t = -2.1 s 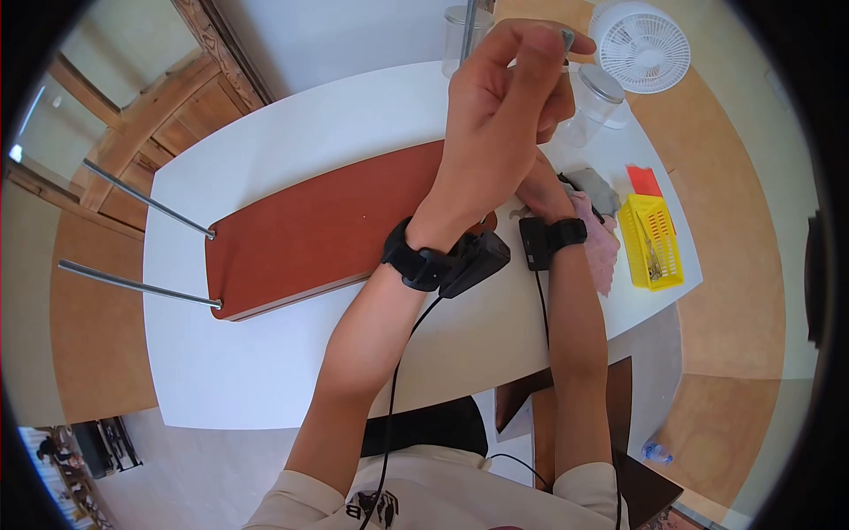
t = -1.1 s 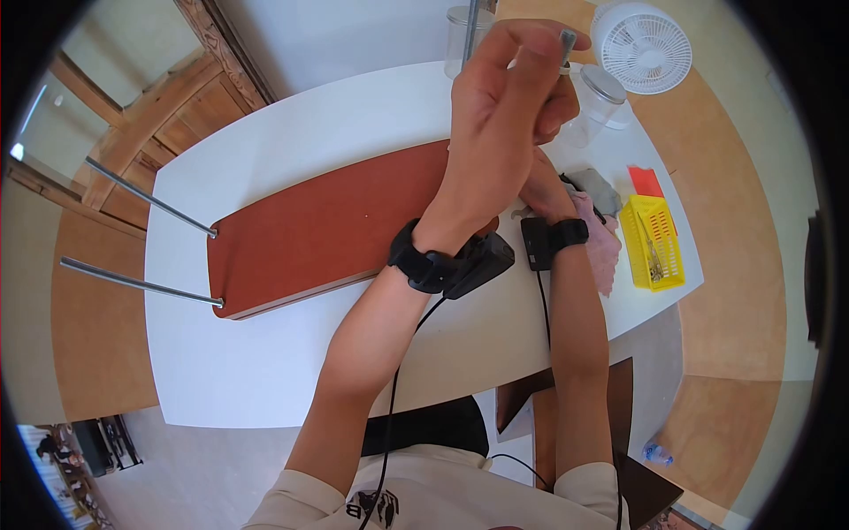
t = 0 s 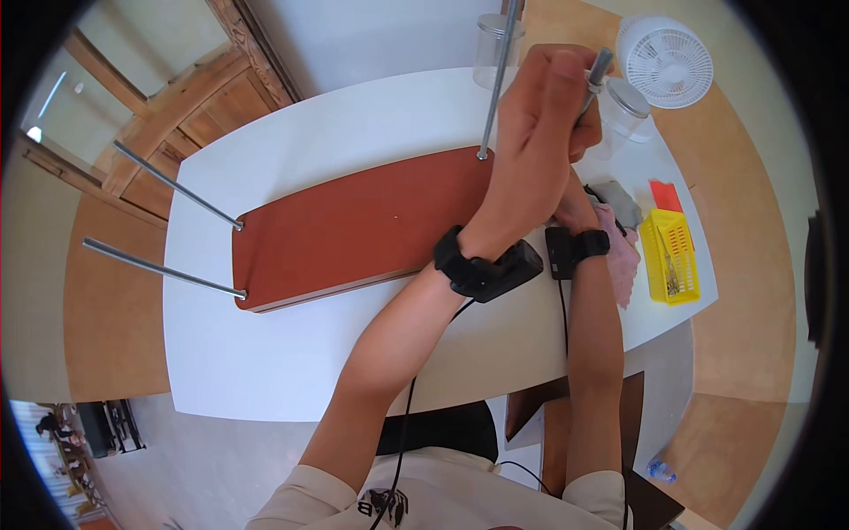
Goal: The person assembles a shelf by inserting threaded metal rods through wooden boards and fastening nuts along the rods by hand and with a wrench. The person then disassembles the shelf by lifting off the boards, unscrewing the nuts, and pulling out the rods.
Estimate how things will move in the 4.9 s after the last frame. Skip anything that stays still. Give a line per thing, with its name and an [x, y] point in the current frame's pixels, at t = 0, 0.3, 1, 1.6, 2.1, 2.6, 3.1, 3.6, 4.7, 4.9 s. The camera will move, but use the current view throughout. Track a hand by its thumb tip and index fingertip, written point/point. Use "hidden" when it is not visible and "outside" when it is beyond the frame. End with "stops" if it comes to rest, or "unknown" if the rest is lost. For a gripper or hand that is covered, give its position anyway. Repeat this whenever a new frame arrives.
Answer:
silver flange nut: [593, 82] [592, 84] [591, 87] [588, 88] [586, 89] [586, 91] [583, 93] stops
left hand: [572, 61]/[595, 73] [578, 66]/[601, 80] [565, 61]/[601, 88] [564, 59]/[598, 86] [552, 58]/[598, 88] [559, 58]/[601, 96] [561, 64]/[602, 96] [566, 64]/[601, 100] [556, 64]/[599, 86] [564, 66]/[599, 88]

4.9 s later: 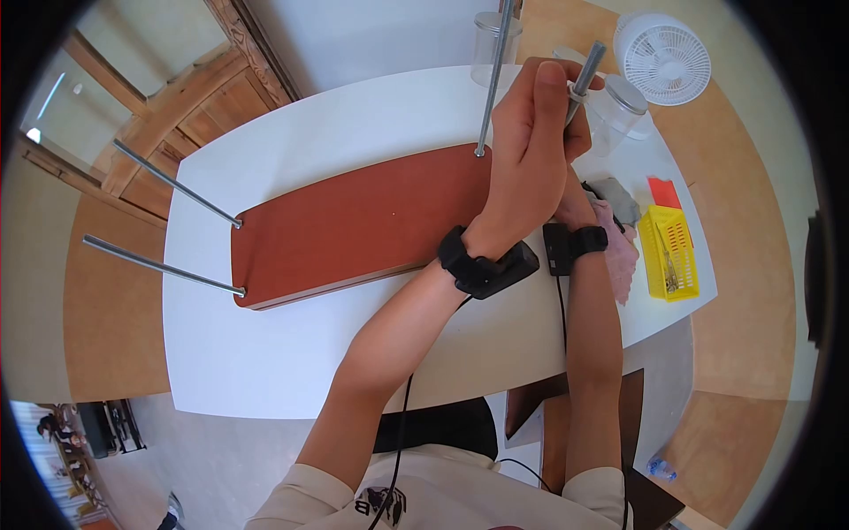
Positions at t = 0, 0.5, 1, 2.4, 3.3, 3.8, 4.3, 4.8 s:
silver flange nut: [576, 94] [580, 102] hidden [576, 111] [571, 117] [568, 118] stops
left hand: [561, 64]/[595, 85] [553, 76]/[597, 111] [551, 81]/[587, 126] [548, 81]/[591, 124] [539, 84]/[586, 132] [545, 90]/[577, 130] [525, 79]/[565, 121] [550, 99]/[580, 125]

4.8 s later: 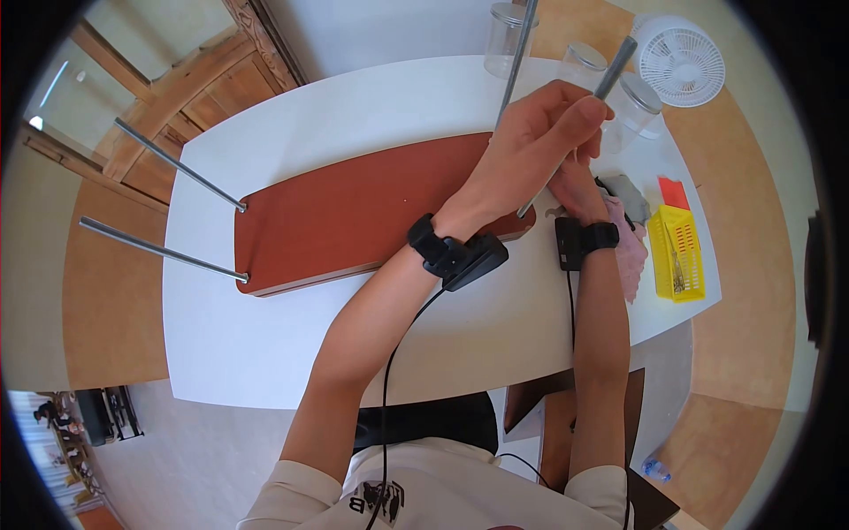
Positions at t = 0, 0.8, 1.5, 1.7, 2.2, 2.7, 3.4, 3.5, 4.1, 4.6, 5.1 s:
silver flange nut: [586, 114] [585, 121] [580, 123] [578, 123] [577, 121] [576, 121] [566, 117] [566, 118] [567, 122] [568, 125] [567, 131]
left hand: [575, 87]/[601, 117] [556, 87]/[570, 99] [586, 111]/[582, 91] [544, 90]/[543, 60] [522, 87]/[523, 45] [537, 84]/[524, 49] [506, 67]/[491, 38] [497, 52]/[478, 25] [575, 126]/[559, 71] [575, 147]/[560, 84] [578, 158]/[561, 89]

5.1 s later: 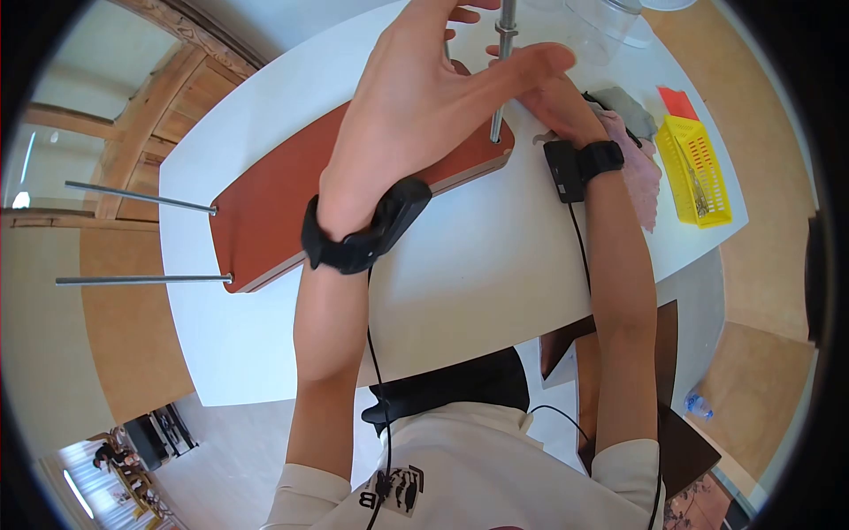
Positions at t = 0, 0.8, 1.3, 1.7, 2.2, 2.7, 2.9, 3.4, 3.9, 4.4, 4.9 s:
silver flange nut: [507, 26] [503, 37] [502, 39] [500, 40] [500, 43] [497, 44] [502, 50] [500, 52] [498, 54] [497, 56] [492, 58]
left hand: [531, 55]/outside outside [387, 5]/outside [366, 15]/outside [365, 21]/outside [368, 19]/outside [482, 30]/outside [490, 35]/outside [478, 31]/outside stops

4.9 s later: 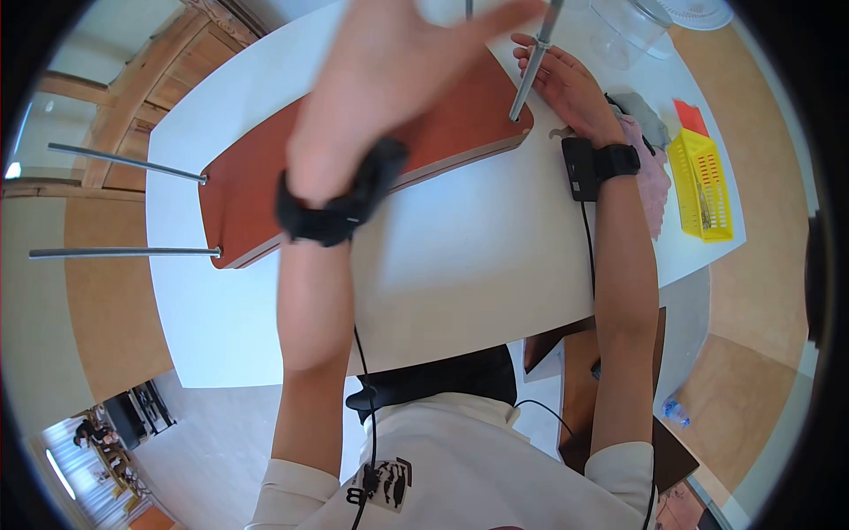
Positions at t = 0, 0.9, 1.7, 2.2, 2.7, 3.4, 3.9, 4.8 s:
left hand: [530, 14]/outside outside [513, 31]/outside [543, 41]/outside [476, 17]/outside [502, 11]/outside [541, 27]/outside [506, 1]/outside

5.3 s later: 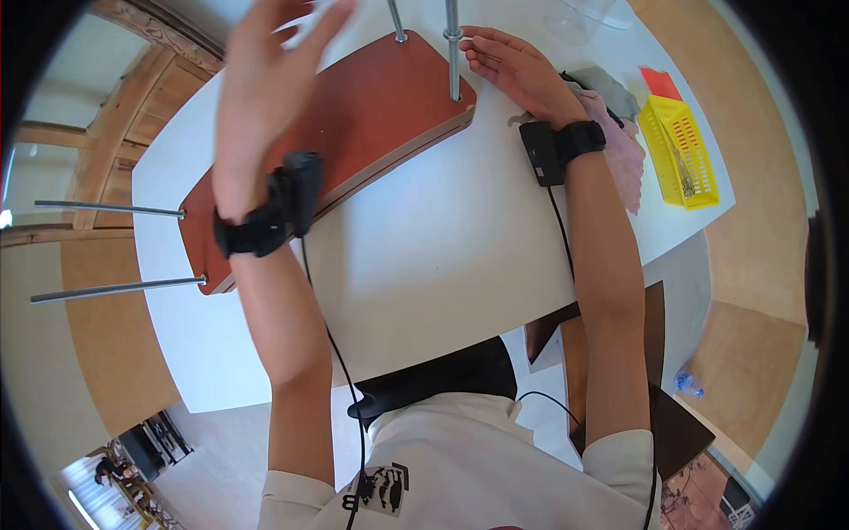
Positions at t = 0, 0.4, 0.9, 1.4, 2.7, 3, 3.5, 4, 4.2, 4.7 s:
left hand: [357, 4]/outside [282, 30]/[260, 5] [349, 33]/outside [365, 40]/outside [481, 44]/outside [388, 30]/outside [367, 26]/outside [407, 41]/outside [477, 42]/outside [437, 40]/outside

